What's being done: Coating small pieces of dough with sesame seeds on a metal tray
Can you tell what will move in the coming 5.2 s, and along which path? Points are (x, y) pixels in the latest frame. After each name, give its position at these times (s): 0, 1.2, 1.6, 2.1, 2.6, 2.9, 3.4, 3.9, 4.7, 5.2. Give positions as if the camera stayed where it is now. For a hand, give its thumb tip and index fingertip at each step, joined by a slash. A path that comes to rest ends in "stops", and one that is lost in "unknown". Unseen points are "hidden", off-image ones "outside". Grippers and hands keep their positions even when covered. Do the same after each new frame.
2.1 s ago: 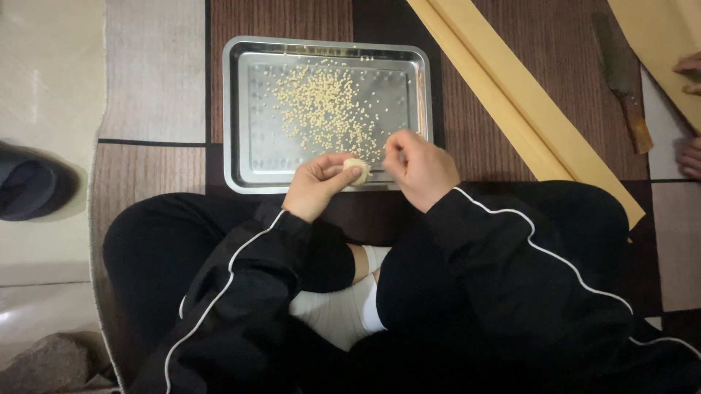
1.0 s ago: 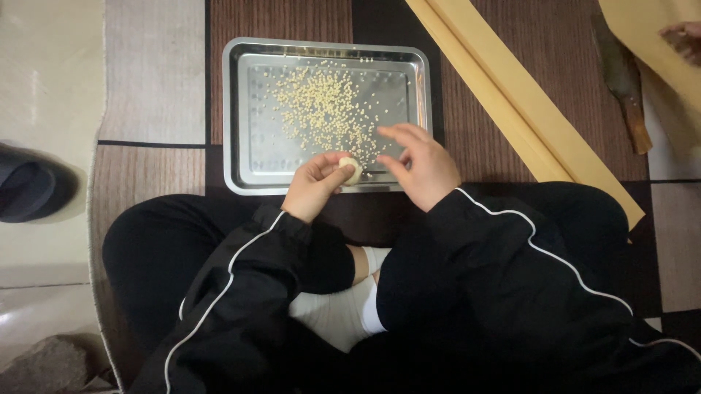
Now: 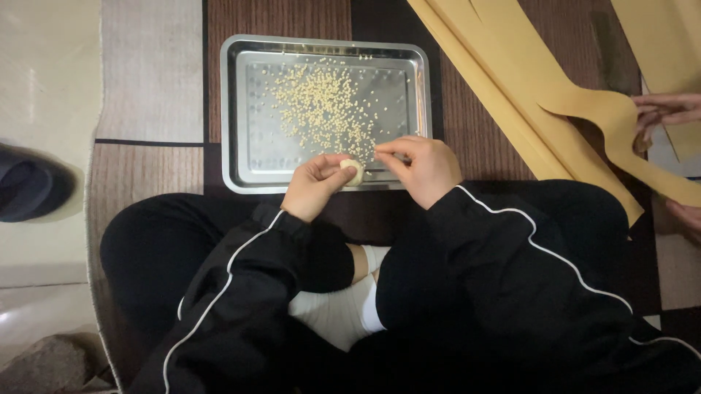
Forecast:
right hand: (382, 159)/(382, 162) (382, 164)/(386, 139) (377, 174)/(378, 167) (376, 176)/(380, 173) (381, 162)/(399, 183) (380, 166)/(377, 162) (380, 173)/(373, 170) (379, 170)/(374, 167) (380, 162)/(390, 170) (384, 162)/(386, 163)

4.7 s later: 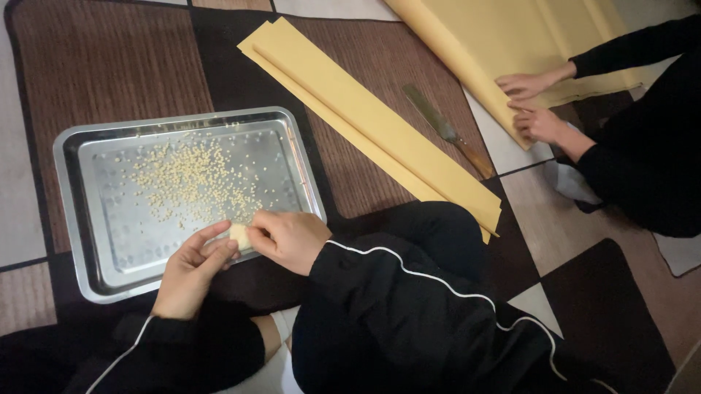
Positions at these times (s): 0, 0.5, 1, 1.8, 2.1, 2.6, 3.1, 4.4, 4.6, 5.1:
pale dough lump: (240, 236) (236, 234) (238, 238) (237, 239) (236, 243) (235, 243) (228, 248) stops
left hand: (231, 248)/(226, 225) (232, 247)/(224, 224) (230, 254)/(229, 227) (228, 253)/(227, 227) (226, 256)/(226, 232) (226, 256)/(227, 231) (215, 248)/(224, 234) (215, 250)/(223, 233) stops
right hand: (252, 234)/(266, 238) (255, 233)/(259, 233) (260, 236)/(267, 238) (252, 228)/(256, 228) (252, 215)/(278, 234) (252, 224)/(265, 224) (256, 220)/(253, 182) (252, 224)/(267, 232) (254, 228)/(238, 193) (250, 242)/(241, 238)

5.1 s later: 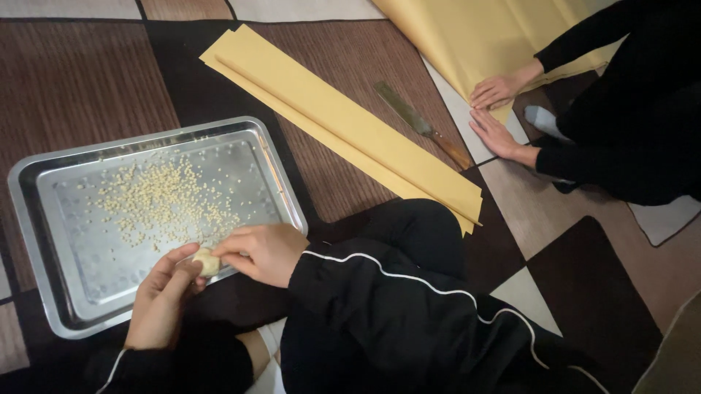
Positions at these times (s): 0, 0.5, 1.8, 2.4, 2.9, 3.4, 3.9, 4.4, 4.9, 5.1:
pale dough lump: (206, 263) (216, 262) (216, 263) (199, 280) hidden hidden hidden hidden hidden hidden
left hand: (192, 271)/(199, 249) (199, 270)/(207, 249) (200, 272)/(207, 243) (197, 259)/(203, 273) (215, 268)/(228, 262) (213, 271)/(221, 264) (212, 270)/(222, 268) (212, 272)/(224, 268) (184, 253)/(197, 275) (184, 251)/(170, 245)
right hand: (229, 257)/(219, 254) (230, 255)/(238, 254) (240, 250)/(240, 247) (237, 242)/(246, 245) (229, 260)/(238, 259) (227, 264)/(212, 263) (228, 263)/(217, 262) (225, 267)/(220, 268) (219, 255)/(241, 260) (225, 255)/(234, 254)

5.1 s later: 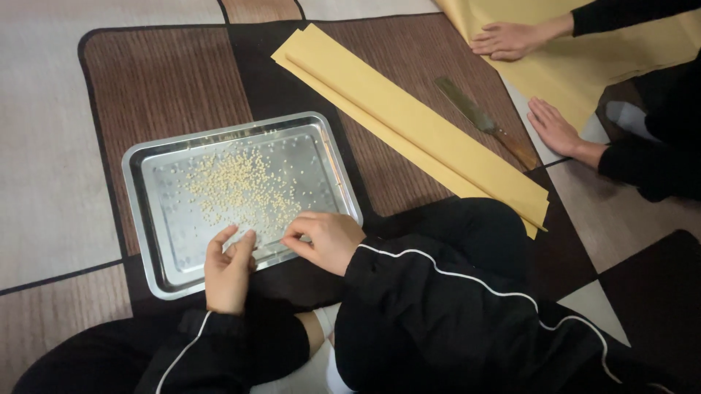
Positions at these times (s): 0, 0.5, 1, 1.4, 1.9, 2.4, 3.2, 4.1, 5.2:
left hand: (250, 237)/(238, 231) (276, 246)/(285, 245) (286, 259)/(293, 256) (276, 252)/(287, 253) (277, 246)/(285, 252) (273, 251)/(284, 258) (266, 248)/(273, 253) (270, 245)/(277, 247) (169, 241)/(194, 233)
right hand: (289, 243)/(296, 243) (289, 251)/(297, 245) (293, 259)/(299, 251) (287, 255)/(293, 248) (288, 245)/(289, 248) (287, 247)/(298, 250) (294, 242)/(296, 239) (291, 241)/(294, 238) (303, 196)/(298, 197)

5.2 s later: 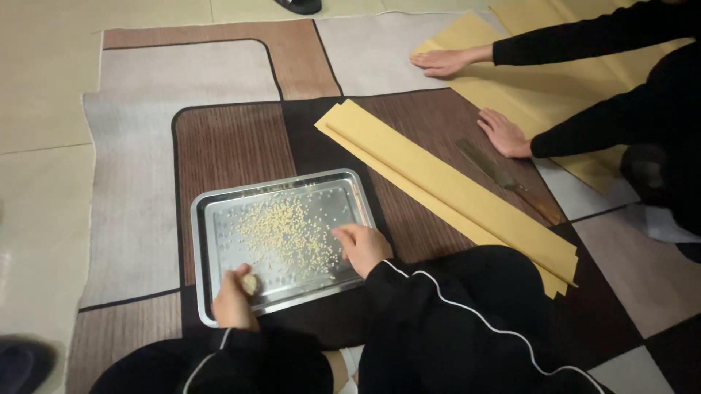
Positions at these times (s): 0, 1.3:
pale dough lump: (250, 285) (240, 207)
rectangular metal tray: (285, 241) (284, 176)
left hand: (228, 274)/(248, 269) (305, 309)/(301, 287)
right hand: (339, 236)/(336, 238) (542, 264)/(533, 244)

